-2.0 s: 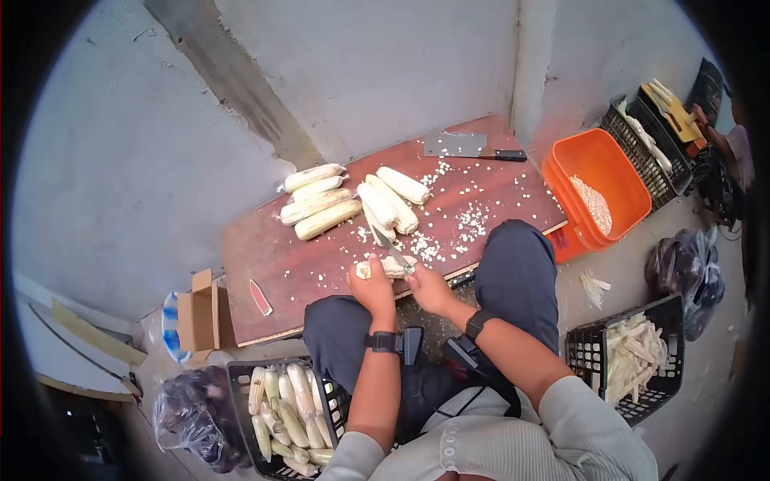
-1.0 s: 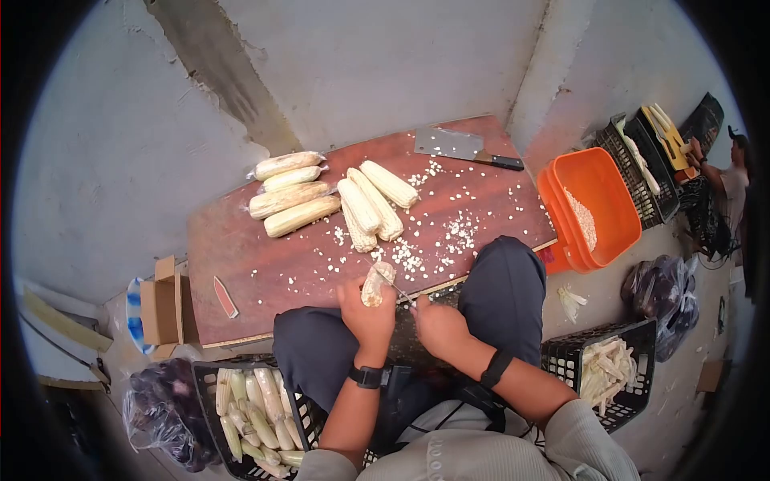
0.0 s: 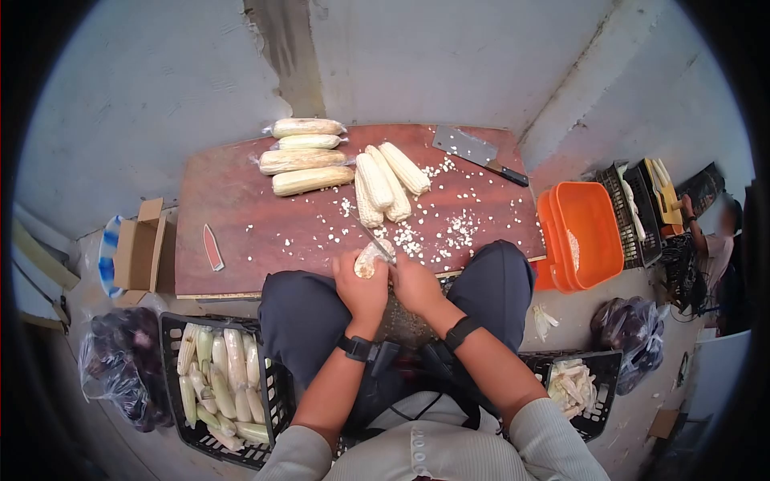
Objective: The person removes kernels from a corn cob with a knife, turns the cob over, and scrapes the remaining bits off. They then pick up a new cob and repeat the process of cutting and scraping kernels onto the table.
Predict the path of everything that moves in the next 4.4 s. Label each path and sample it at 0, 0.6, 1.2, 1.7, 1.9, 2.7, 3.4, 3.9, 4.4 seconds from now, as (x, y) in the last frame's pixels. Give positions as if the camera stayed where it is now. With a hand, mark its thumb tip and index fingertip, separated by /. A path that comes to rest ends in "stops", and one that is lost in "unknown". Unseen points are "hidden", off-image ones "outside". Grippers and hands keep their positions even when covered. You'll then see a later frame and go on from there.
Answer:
small pointed knife: (385, 251) (385, 257) (397, 266) (390, 250) (387, 247) (397, 277) (379, 255) (391, 255) (395, 277)
left hand: (374, 260)/(362, 255) (366, 260)/(354, 259) (392, 257)/(371, 250) (394, 251)/(379, 247) (387, 249)/(370, 251) (359, 242)/(351, 248) (365, 246)/(354, 250) (369, 248)/(355, 253) (354, 245)/(352, 253)
right hand: (391, 268)/(401, 265) (390, 272)/(395, 267) (408, 291)/(415, 291) (403, 270)/(407, 266) (400, 272)/(406, 268) (414, 296)/(422, 296) (399, 272)/(402, 268) (391, 274)/(395, 279) (413, 299)/(417, 294)

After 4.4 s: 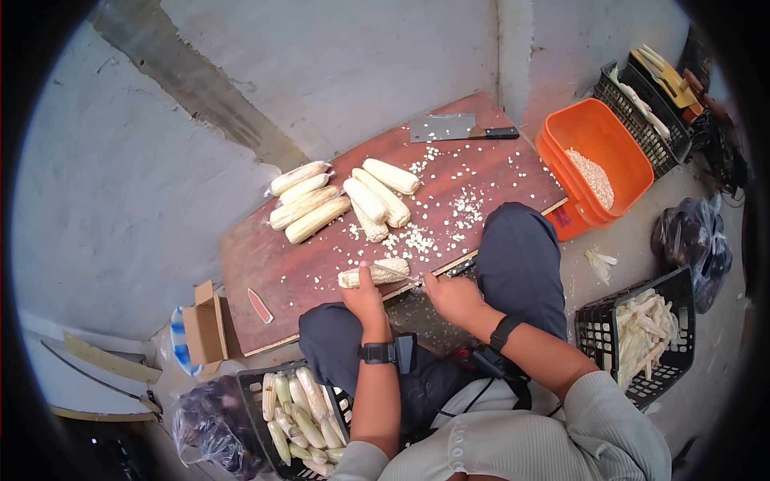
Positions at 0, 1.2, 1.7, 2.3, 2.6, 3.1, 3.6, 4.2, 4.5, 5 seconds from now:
small pointed knife: (409, 278) (399, 266) (397, 265) (399, 261) (417, 261) (413, 261) (403, 273) (408, 276) (393, 261) (402, 252)
left hand: (360, 263)/(362, 270) (378, 262)/(371, 269) (372, 265)/(370, 272) (367, 268)/(365, 272) (378, 269)/(368, 270) (374, 269)/(364, 272) (380, 274)/(363, 271) (388, 277)/(370, 269) (395, 274)/(377, 266) (378, 275)/(366, 272)
right hand: (433, 293)/(437, 286) (416, 275)/(420, 273) (408, 278)/(414, 276) (400, 277)/(410, 275) (422, 277)/(428, 267) (420, 278)/(428, 274) (411, 289)/(424, 288) (423, 290)/(431, 286) (409, 280)/(415, 273) (409, 263)/(419, 262)

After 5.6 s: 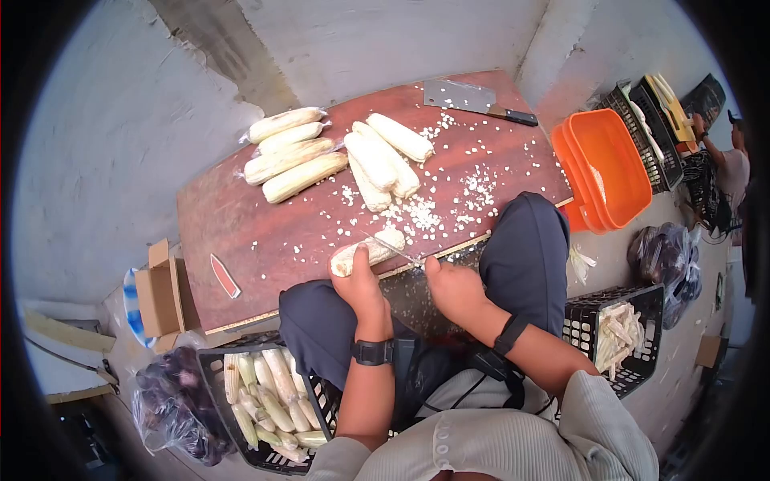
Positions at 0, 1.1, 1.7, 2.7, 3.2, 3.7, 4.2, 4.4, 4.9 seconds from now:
partly shelled white corn cob: (368, 253) (375, 250) (374, 256) (380, 252) (379, 258) (380, 256) (387, 253) (391, 252) (393, 254)
small pointed knife: (405, 256) (403, 242) (412, 257) (399, 240) (412, 229) (412, 261) (416, 252) (407, 248) (399, 234)
left hand: (362, 248)/(353, 246) (376, 248)/(363, 251) (367, 243)/(360, 252) (382, 245)/(369, 246) (372, 251)/(366, 250) (383, 257)/(365, 250) (396, 253)/(379, 249) (400, 251)/(384, 246) (402, 255)/(385, 249)
right hand: (436, 276)/(438, 272) (411, 259)/(421, 256) (435, 276)/(439, 267) (423, 253)/(426, 248) (420, 252)/(427, 248) (436, 284)/(441, 279) (442, 274)/(444, 267) (427, 264)/(430, 259) (412, 251)/(418, 247)

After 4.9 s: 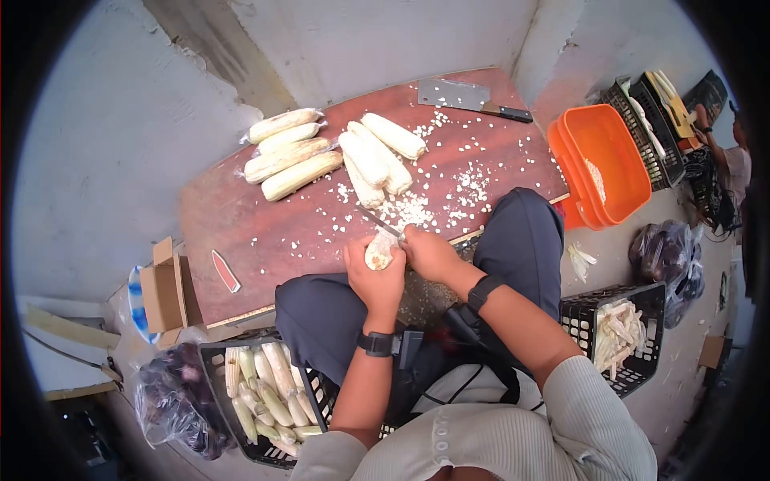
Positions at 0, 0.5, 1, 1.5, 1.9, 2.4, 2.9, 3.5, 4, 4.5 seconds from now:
partly shelled white corn cob: (383, 248) (362, 252) (359, 249) (358, 243) (361, 251) (362, 255) (365, 251) (366, 249) (355, 254) (338, 256)
small pointed knife: (392, 230) (406, 252) (403, 249) (399, 241) (393, 235) (405, 253) (402, 251) (392, 238) (419, 234) (417, 230)
left hand: (392, 248)/(375, 242) (356, 246)/(353, 249) (354, 235)/(349, 236) (359, 232)/(351, 237) (361, 243)/(356, 242) (359, 250)/(355, 248) (366, 246)/(358, 247) (366, 242)/(360, 242) (347, 250)/(346, 251) (328, 254)/(326, 252)
right hand: (404, 246)/(411, 242) (419, 266)/(427, 260) (432, 268)/(434, 263) (421, 254)/(423, 250) (407, 251)/(414, 247) (422, 270)/(424, 260) (425, 274)/(430, 270) (405, 250)/(414, 248) (425, 251)/(430, 254) (428, 245)/(438, 242)

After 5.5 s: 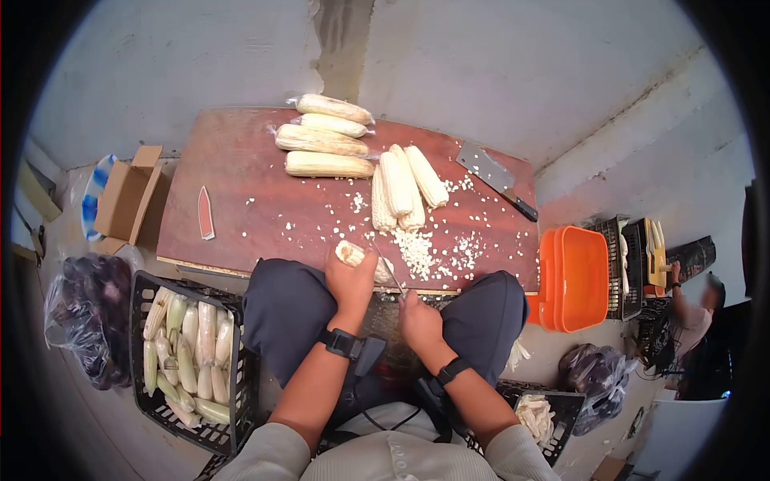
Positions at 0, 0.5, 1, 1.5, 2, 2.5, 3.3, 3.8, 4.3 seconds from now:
small pointed knife: (395, 280) (393, 272) (387, 261) (398, 285) (395, 280) (396, 255) (394, 277) (386, 257) (392, 260)
left hand: (369, 252)/(355, 250) (363, 245)/(352, 244) (348, 251)/(343, 245) (343, 246)/(336, 242) (342, 239)/(337, 236) (351, 243)/(349, 241) (360, 250)/(352, 249) (374, 252)/(362, 249) (368, 260)/(359, 257)
right hand: (399, 302)/(410, 304) (400, 291)/(404, 289) (387, 283)/(396, 287) (400, 303)/(410, 303) (399, 294)/(408, 292) (399, 270)/(408, 266) (407, 307)/(410, 301) (400, 278)/(402, 276) (392, 277)/(396, 280)

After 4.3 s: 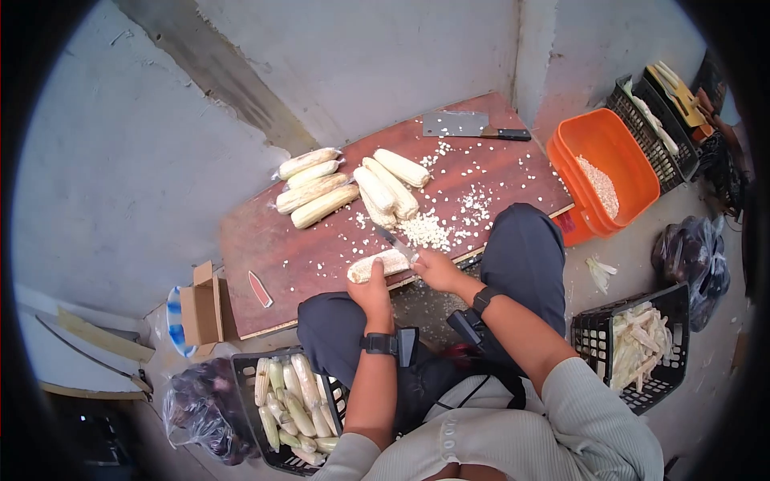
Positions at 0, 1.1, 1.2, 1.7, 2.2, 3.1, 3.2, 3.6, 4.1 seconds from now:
small pointed knife: (404, 250) (410, 263) (404, 259) (398, 251) (410, 268) (399, 252) (399, 250) (418, 257) (404, 260)
left hand: (377, 261)/(370, 262) (393, 261)/(380, 260) (392, 260)/(378, 260) (371, 266)/(365, 266) (363, 266)/(362, 264) (370, 263)/(365, 260) (367, 264)/(364, 261) (364, 266)/(361, 265) (370, 263)/(367, 261)
right hand: (410, 264)/(418, 264) (427, 285)/(431, 278) (418, 275)/(423, 274) (406, 268)/(414, 275) (428, 283)/(435, 280) (410, 264)/(416, 263) (407, 263)/(415, 263) (425, 271)/(435, 268) (425, 273)/(426, 269)

